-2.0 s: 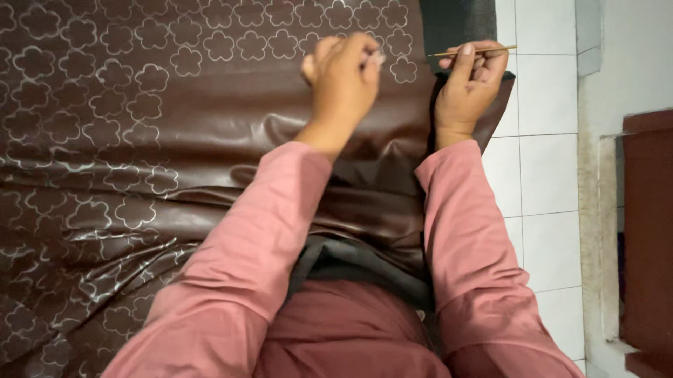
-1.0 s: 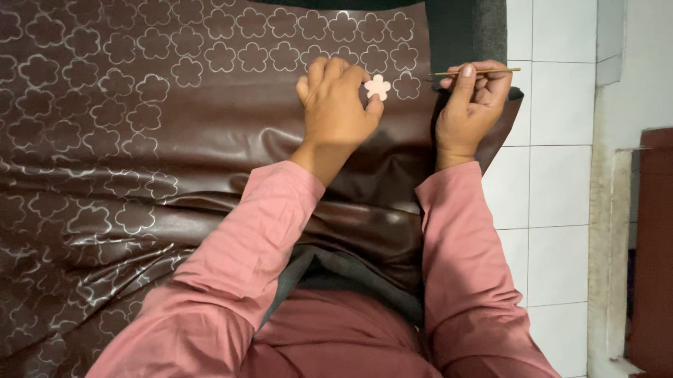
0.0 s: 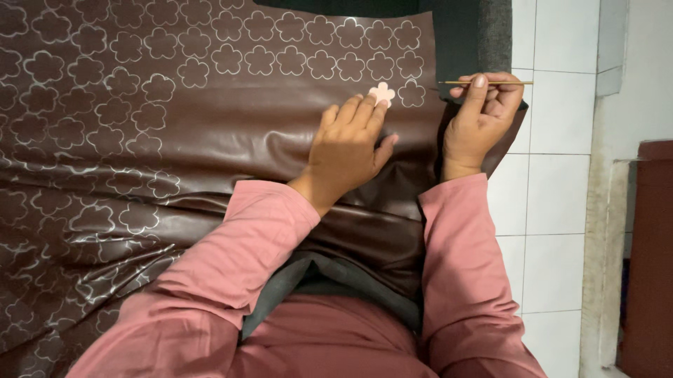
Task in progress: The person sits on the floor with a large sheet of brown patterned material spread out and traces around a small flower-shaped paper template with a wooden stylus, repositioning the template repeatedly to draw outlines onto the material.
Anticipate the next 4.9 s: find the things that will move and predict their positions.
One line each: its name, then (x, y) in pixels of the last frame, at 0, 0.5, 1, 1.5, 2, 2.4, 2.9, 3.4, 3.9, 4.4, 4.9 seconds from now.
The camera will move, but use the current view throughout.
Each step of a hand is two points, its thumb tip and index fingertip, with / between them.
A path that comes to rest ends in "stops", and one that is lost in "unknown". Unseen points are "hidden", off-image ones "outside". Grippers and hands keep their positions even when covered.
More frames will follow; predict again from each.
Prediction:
thin wooden stylus: (485, 83) (483, 83) (481, 81) (481, 79) (479, 78) (479, 78) (478, 77) (450, 53) (429, 68) (413, 72) (412, 74)
right hand: (481, 76)/(487, 77) (475, 77)/(484, 77) (474, 75)/(480, 76) (474, 74)/(481, 74) (471, 73)/(476, 73) (471, 72)/(477, 74) (470, 72)/(477, 71) (440, 50)/(445, 45) (420, 66)/(424, 62) (406, 72)/(411, 69) (404, 74)/(407, 73)

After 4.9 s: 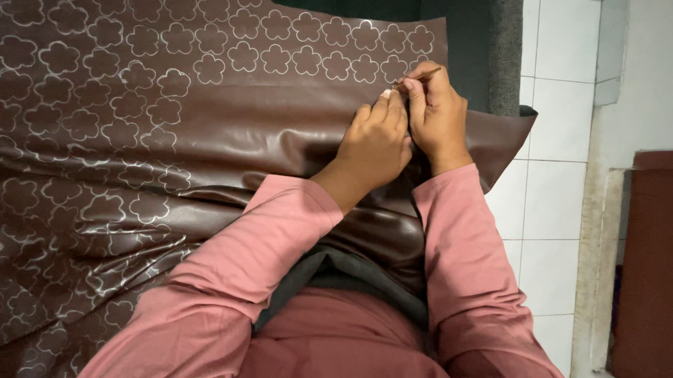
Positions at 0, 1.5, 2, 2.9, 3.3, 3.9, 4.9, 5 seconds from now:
thin wooden stylus: (419, 77) (422, 75) (432, 77) (431, 76) (433, 74) (425, 79) stops
left hand: (408, 143)/(400, 100) (409, 140)/(400, 99) (387, 88)/(389, 81) (393, 82)/(391, 75) (390, 85)/(395, 85) (394, 87)/(395, 83) stops
right hand: (411, 76)/(414, 76) (417, 74)/(423, 74) (424, 76)/(428, 75) (421, 72)/(425, 73) (428, 73)/(432, 72) (420, 81)/(425, 81) (417, 86)/(422, 85) (417, 86)/(422, 85)

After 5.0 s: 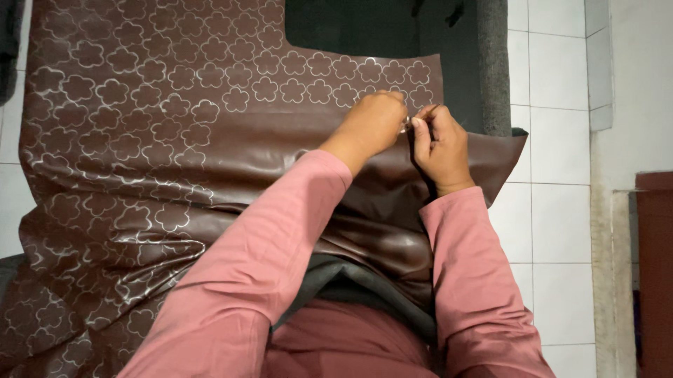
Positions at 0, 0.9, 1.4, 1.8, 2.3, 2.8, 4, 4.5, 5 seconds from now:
thin wooden stylus: (423, 116) (416, 114) (416, 113) (415, 117) (415, 116) (409, 105) (412, 108) (414, 107) (427, 106)
left hand: (396, 122)/(396, 119) (390, 118)/(396, 118) (395, 117)/(406, 102) (395, 120)/(406, 102) (400, 113)/(403, 104) (394, 123)/(400, 100) (391, 129)/(403, 91) (391, 131)/(395, 81) (393, 134)/(393, 86)
right hand: (417, 118)/(422, 117) (410, 114)/(415, 116) (411, 114)/(415, 115) (409, 118)/(413, 117) (407, 117)/(410, 116) (406, 106)/(410, 106) (404, 110)/(407, 108) (408, 108)/(410, 106) (419, 105)/(422, 102)

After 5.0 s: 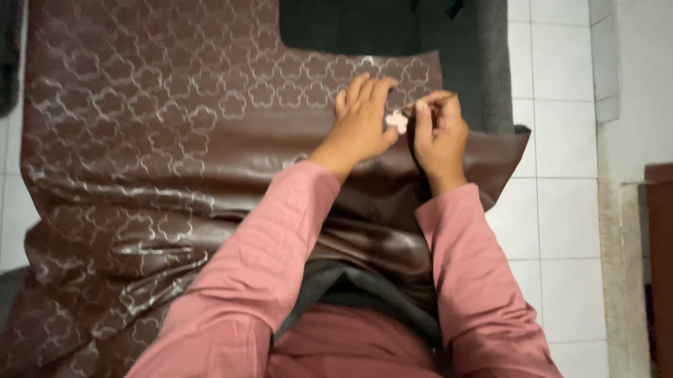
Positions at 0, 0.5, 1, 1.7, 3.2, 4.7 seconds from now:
small pale pink flower-shaped paper template: (396, 122) (395, 122) (395, 122) (395, 122) (398, 124) (374, 114)
thin wooden stylus: (428, 103) (425, 116) (433, 147) (428, 141) (462, 99) (483, 89)
left hand: (393, 132)/(393, 83) (401, 106)/(376, 47) (457, 89)/outside (397, 286)/(577, 194) (400, 128)/(395, 124) (391, 153)/(379, 124)
right hand: (420, 102)/(423, 99) (417, 109)/(414, 99) (416, 139)/(420, 123) (418, 137)/(415, 130) (460, 102)/(460, 91) (490, 90)/(487, 76)

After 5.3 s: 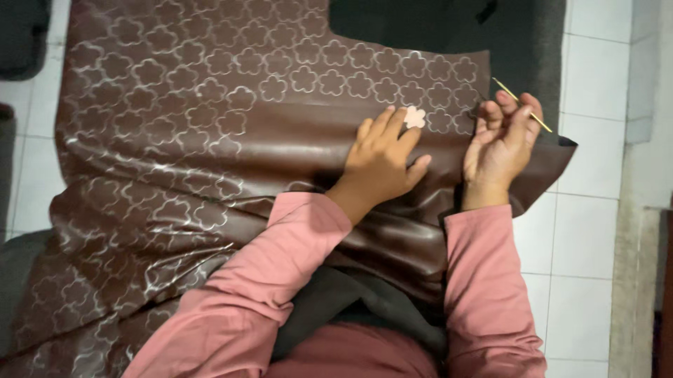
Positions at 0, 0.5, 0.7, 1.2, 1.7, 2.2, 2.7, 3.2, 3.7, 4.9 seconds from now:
left hand: (426, 159)/(418, 127) (424, 163)/(415, 125) (428, 161)/(415, 125) (433, 159)/(417, 123) (430, 164)/(419, 124) (426, 165)/(416, 126) (426, 164)/(417, 124) (425, 165)/(424, 125) (426, 165)/(422, 124) (412, 133)/(413, 126)

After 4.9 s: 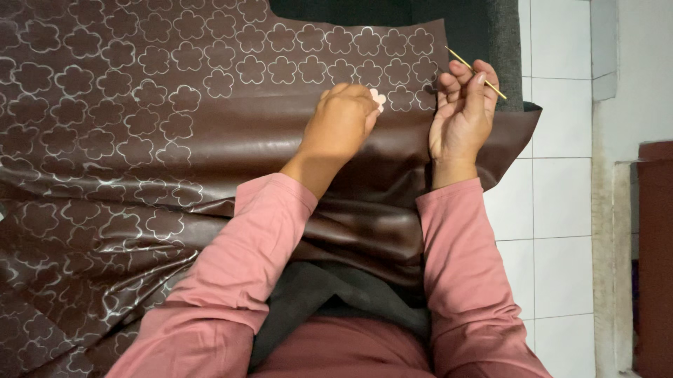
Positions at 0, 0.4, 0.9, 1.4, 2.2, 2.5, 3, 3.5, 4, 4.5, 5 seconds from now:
thin wooden stylus: (476, 73) (476, 73) (474, 73) (428, 51) (524, 72) (522, 61) (467, 57) (526, 75) (512, 64) (436, 54) (442, 61)
left hand: (377, 115)/(377, 108) (375, 116)/(378, 110) (394, 154)/(374, 103) (407, 154)/(380, 105) (399, 143)/(381, 101) (400, 141)/(380, 102) (397, 146)/(378, 105) (397, 146)/(378, 105) (396, 139)/(380, 100) (396, 138)/(379, 99) (395, 143)/(375, 104)
right hand: (486, 76)/(480, 64) (485, 77)/(479, 65) (482, 78)/(478, 65) (433, 50)/(423, 41) (528, 72)/(528, 67) (523, 59)/(528, 50) (472, 55)/(471, 49) (536, 74)/(529, 70) (519, 61)/(516, 60) (426, 57)/(430, 49) (431, 62)/(437, 56)

